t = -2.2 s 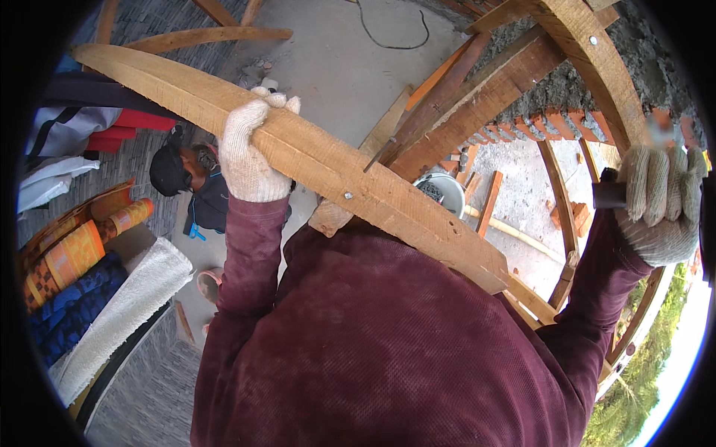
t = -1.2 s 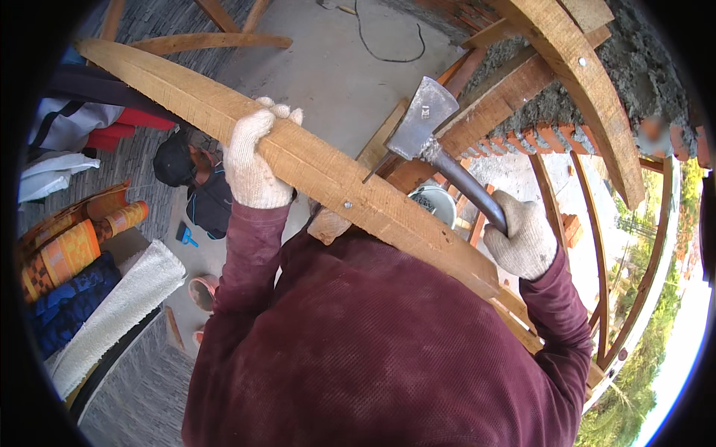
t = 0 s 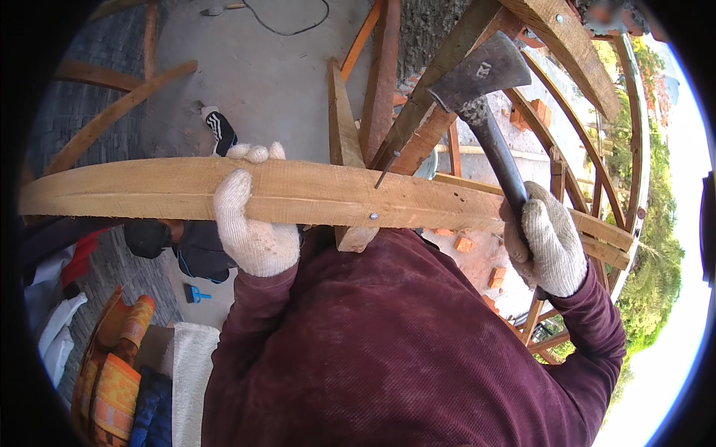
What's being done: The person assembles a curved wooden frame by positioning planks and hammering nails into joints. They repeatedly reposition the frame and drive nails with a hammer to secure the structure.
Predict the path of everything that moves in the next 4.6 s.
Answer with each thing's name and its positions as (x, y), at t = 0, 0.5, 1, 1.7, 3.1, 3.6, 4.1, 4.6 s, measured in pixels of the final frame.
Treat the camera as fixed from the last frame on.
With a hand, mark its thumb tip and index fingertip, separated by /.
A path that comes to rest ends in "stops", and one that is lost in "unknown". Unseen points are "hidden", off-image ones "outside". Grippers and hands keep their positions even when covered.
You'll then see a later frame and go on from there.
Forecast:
steel hatchet with dark handle: (488, 125) (676, 129) (535, 117) (549, 119) (440, 193) (482, 123) (508, 143) (517, 176)
left hand: (235, 179)/(236, 149) (240, 183)/(241, 153) (253, 183)/(246, 153) (253, 188)/(240, 155) (257, 187)/(238, 155) (252, 182)/(242, 155) (248, 178)/(236, 149) (234, 158)/(243, 142)
right hand: (535, 198)/(509, 217) (655, 173)/(610, 166) (544, 212)/(520, 230) (544, 204)/(525, 229) (507, 255)/(512, 247) (514, 238)/(525, 229) (509, 269)/(519, 261) (507, 216)/(474, 215)

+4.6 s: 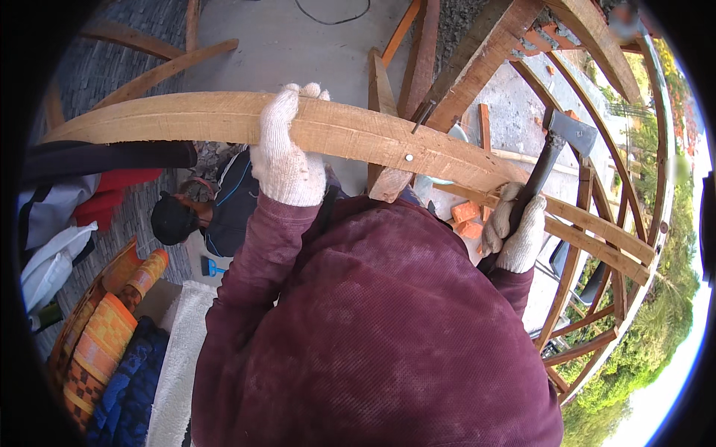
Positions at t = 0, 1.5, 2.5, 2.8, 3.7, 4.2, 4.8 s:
steel hatchet with dark handle: (550, 156) (467, 127) (499, 102) (478, 142) (524, 107) (641, 148) (467, 138)
left hand: (282, 98)/(291, 90) (288, 120)/(280, 106) (280, 123)/(280, 109) (282, 123)/(284, 109) (287, 126)/(291, 109) (287, 120)/(296, 103) (289, 117)/(296, 101)
right hand: (540, 195)/(507, 193) (516, 188)/(511, 169) (537, 175)/(539, 155) (530, 194)/(533, 178) (543, 204)/(548, 192) (671, 100)/(676, 107) (530, 206)/(533, 202)

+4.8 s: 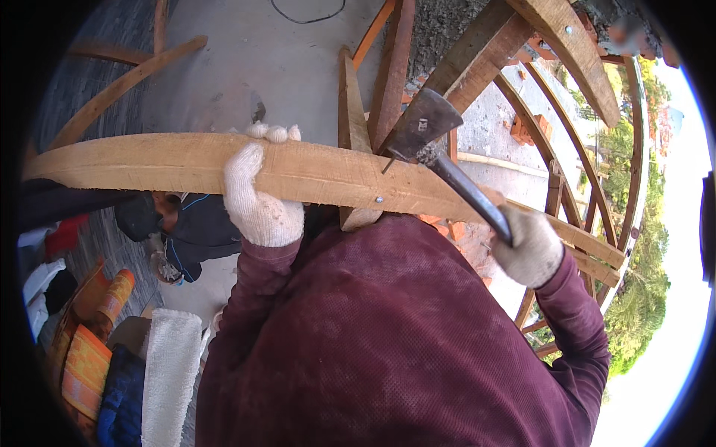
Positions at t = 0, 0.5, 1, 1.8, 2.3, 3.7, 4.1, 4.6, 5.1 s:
steel hatchet with dark handle: (440, 163) (440, 174) (488, 126) (434, 197) (531, 140) (677, 227) (497, 147) (698, 250) (434, 174)
left hand: (247, 149)/(255, 128) (244, 153)/(253, 131) (239, 156)/(254, 142) (255, 164)/(259, 148) (253, 158)/(266, 144) (247, 162)/(261, 150) (245, 162)/(261, 146) (245, 155)/(264, 143) (251, 150)/(267, 135)
right hand: (501, 236)/(504, 233) (504, 241)/(504, 230) (527, 212)/(494, 208) (528, 239)/(501, 236) (510, 249)/(499, 235) (627, 253)/(590, 242) (504, 251)/(494, 251) (606, 204)/(614, 204) (496, 239)/(499, 231)

